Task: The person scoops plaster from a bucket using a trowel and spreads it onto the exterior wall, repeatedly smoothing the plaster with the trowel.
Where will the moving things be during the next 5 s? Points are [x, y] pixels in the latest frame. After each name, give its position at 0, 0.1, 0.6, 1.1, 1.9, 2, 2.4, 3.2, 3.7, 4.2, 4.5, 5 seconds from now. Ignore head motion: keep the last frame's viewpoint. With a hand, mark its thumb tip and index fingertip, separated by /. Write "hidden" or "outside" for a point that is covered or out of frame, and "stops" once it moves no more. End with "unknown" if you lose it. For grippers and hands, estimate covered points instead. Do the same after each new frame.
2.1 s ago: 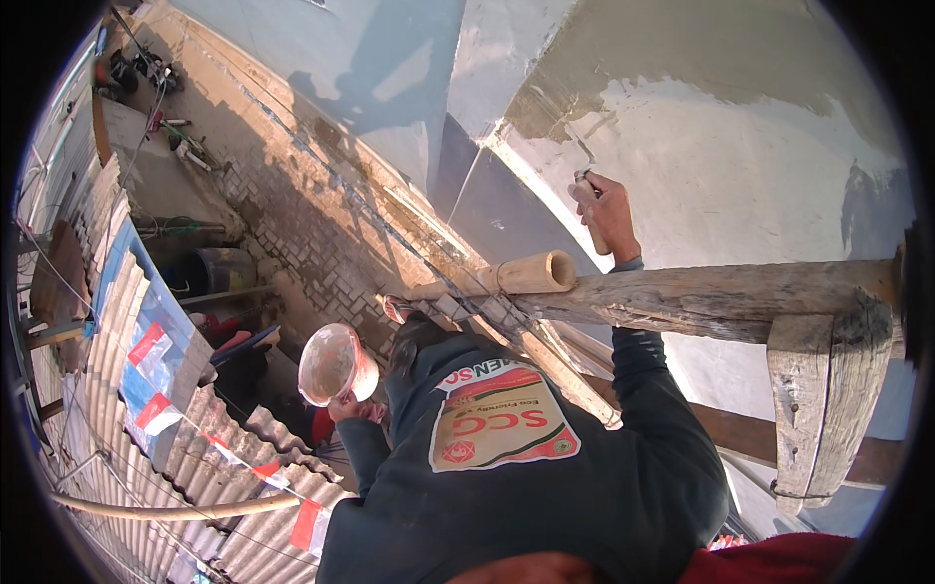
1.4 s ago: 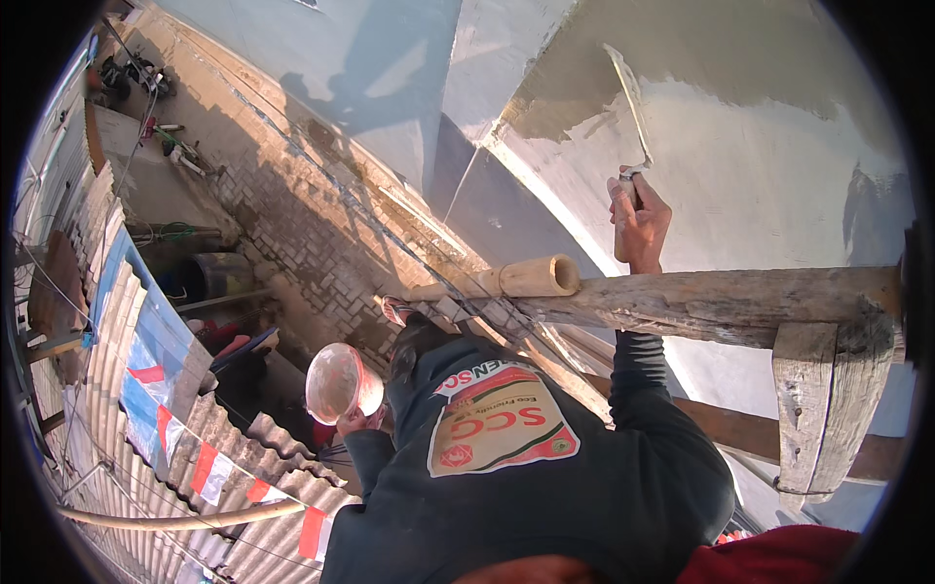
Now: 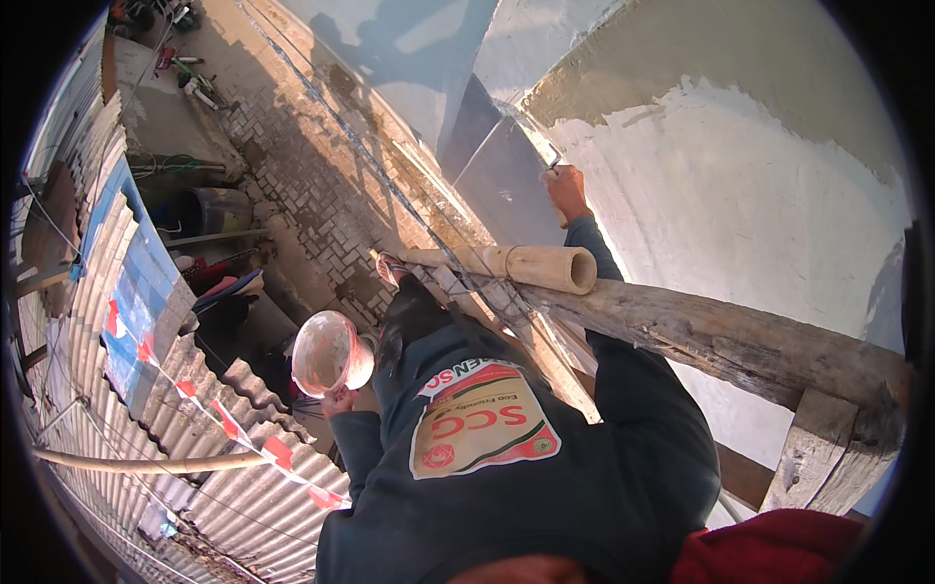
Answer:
pink plaster bucket: [330, 355] [329, 352] [325, 348] [327, 335] [327, 350] [327, 351] [329, 352] [328, 346] [333, 356] [331, 354] [323, 318] [312, 280]
wooden-handled metal trowel: [545, 150] [547, 147] [587, 130] [579, 143] [555, 158] [544, 150] [541, 131] [550, 153] [620, 134] [545, 153] [555, 139] [545, 140]
left hand: [342, 385]/[340, 388] [339, 385]/[338, 387] [334, 377]/[335, 376] [339, 362]/[336, 366] [336, 377]/[337, 377] [339, 379]/[339, 379] [329, 381]/[334, 378] [334, 377]/[337, 375] [341, 384]/[342, 382] [334, 381]/[338, 375] [300, 357]/[306, 349] [285, 336]/[285, 322]
right hand: [546, 174]/[550, 179] [544, 165]/[548, 170] [578, 161]/[579, 171] [573, 181]/[576, 184] [552, 186]/[560, 192] [543, 177]/[550, 182] [543, 150]/[550, 155] [547, 176]/[553, 179] [602, 177]/[601, 188] [552, 188]/[557, 196] [557, 180]/[558, 189] [546, 167]/[556, 167]

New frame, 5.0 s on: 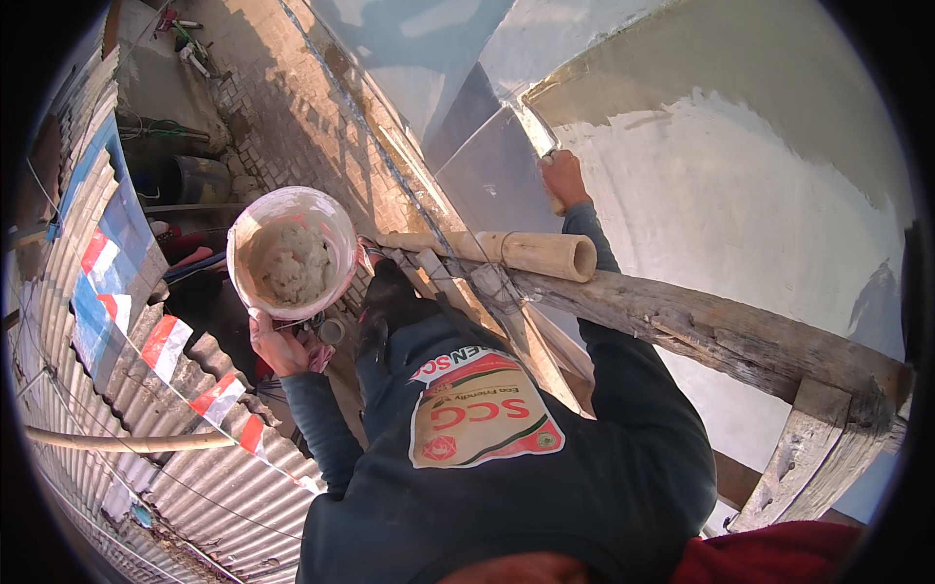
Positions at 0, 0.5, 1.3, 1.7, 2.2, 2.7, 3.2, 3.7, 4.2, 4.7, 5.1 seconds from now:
pink plaster bucket: [292, 254] [307, 301] [299, 308] [300, 307] [300, 285] [296, 290] [296, 296] [306, 255] [314, 188] [417, 141] [376, 112]
wooden-handled metal trowel: [541, 136] [560, 115] [556, 133] [583, 117] [665, 115] [550, 146] [552, 124] [632, 149] [640, 300] [652, 422] [474, 216]
left hand: [259, 310]/[260, 297] [280, 340]/[285, 333] [283, 349]/[289, 341] [287, 340]/[291, 336] [288, 325]/[289, 319] [284, 329]/[286, 322] [284, 329]/[290, 327] [268, 285]/[278, 294] [196, 198]/[230, 160] [213, 78]/[312, 36] [165, 66]/[251, 30]
right hand: [539, 161]/[548, 163] [563, 130]/[569, 137] [554, 155]/[561, 159] [580, 150]/[583, 164] [635, 165]/[634, 166] [550, 171]/[552, 179] [550, 142]/[553, 150] [620, 191]/[615, 196] [617, 341]/[613, 351] [615, 499]/[619, 470] [490, 307]/[509, 280]

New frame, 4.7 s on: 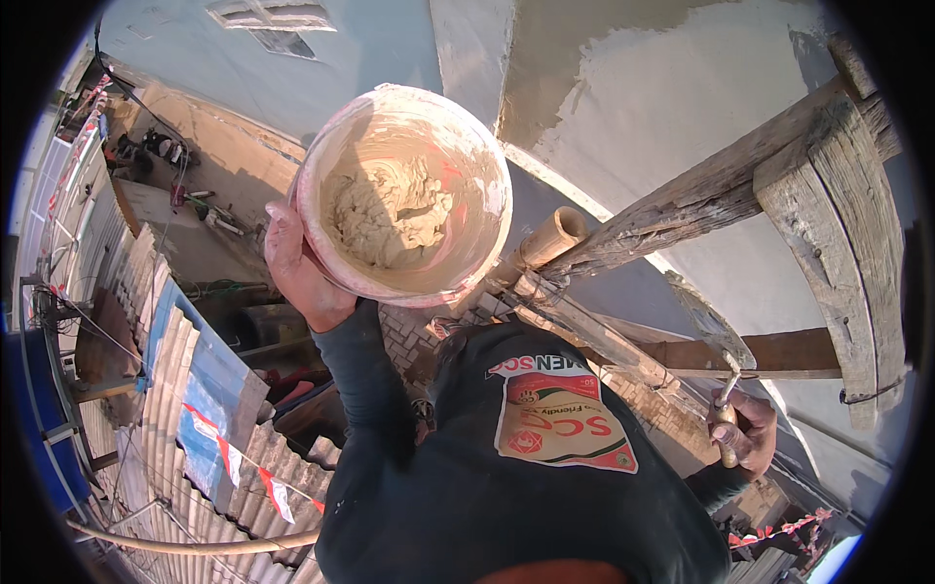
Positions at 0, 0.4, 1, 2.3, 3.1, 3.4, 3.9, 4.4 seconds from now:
pink plaster bucket: [402, 197] [373, 193] [296, 236] [307, 257] [302, 235] [309, 231] [309, 244] [310, 300]
wooden-handled metal trowel: [719, 339] [482, 237] [379, 239] [446, 268] [459, 272] [570, 282] [708, 346] [688, 298]
left hand: [265, 202]/[310, 163] [227, 206]/[271, 172] [176, 288]/[205, 244] [192, 262]/[218, 244] [191, 258]/[218, 234] [205, 262]/[229, 240] [218, 276]/[240, 259] [234, 331]/[250, 316]
right hand: [714, 429]/[712, 402] [530, 303]/[532, 273] [458, 261]/[442, 289] [522, 298]/[505, 268] [525, 305]/[513, 276] [608, 334]/[611, 303] [699, 411]/[710, 392] [674, 338]/[689, 318]

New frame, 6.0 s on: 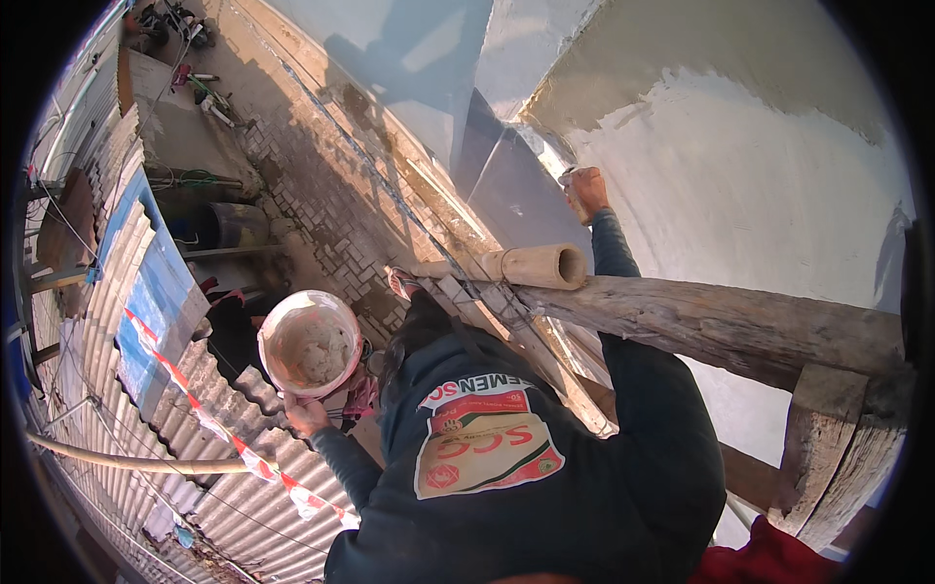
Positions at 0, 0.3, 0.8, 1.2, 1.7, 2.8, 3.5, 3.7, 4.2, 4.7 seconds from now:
pink plaster bucket: [310, 345] [315, 354] [332, 365] [329, 366] [337, 369] [339, 337] [343, 333] [341, 332] [336, 349] [341, 356]
wooden-handled metal trowel: [557, 155] [548, 155] [558, 138] [565, 158] [543, 147] [575, 153] [607, 151] [555, 167] stops
left hand: [284, 389]/[284, 378] [289, 394]/[291, 384] [315, 402]/[316, 394] [323, 397]/[331, 396] [334, 400]/[339, 398] [350, 363]/[348, 358] [357, 358]/[357, 350] [343, 357]/[347, 350] [337, 378]/[341, 371] [353, 387]/[352, 382]
right hand: [563, 179]/[563, 184] [557, 188]/[561, 188] [559, 166]/[562, 171] [564, 191]/[567, 190] [550, 176]/[555, 171] [570, 192]/[577, 186] [595, 202]/[603, 196] [554, 206]/[564, 198] [549, 198]/[558, 193] [549, 195]/[558, 187]

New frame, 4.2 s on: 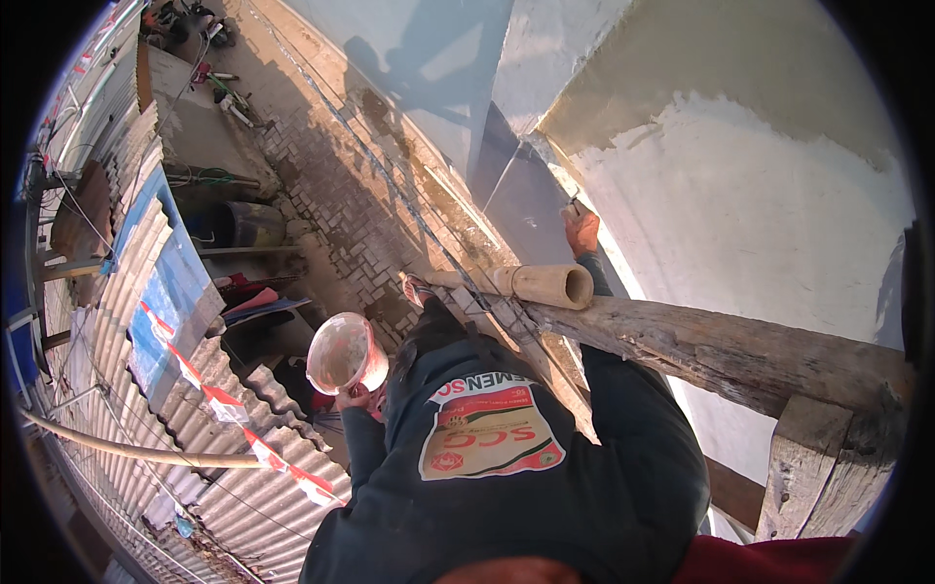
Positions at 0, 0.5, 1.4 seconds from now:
pink plaster bucket: [346, 355] [351, 361] [354, 316]
wooden-handled metal trowel: [564, 181] [566, 179] [694, 31]
left hand: [346, 382]/[351, 377] [362, 393]/[362, 387] [358, 336]/[362, 334]
right hand: [560, 211]/[569, 205] [560, 208]/[569, 200] [652, 84]/[645, 64]

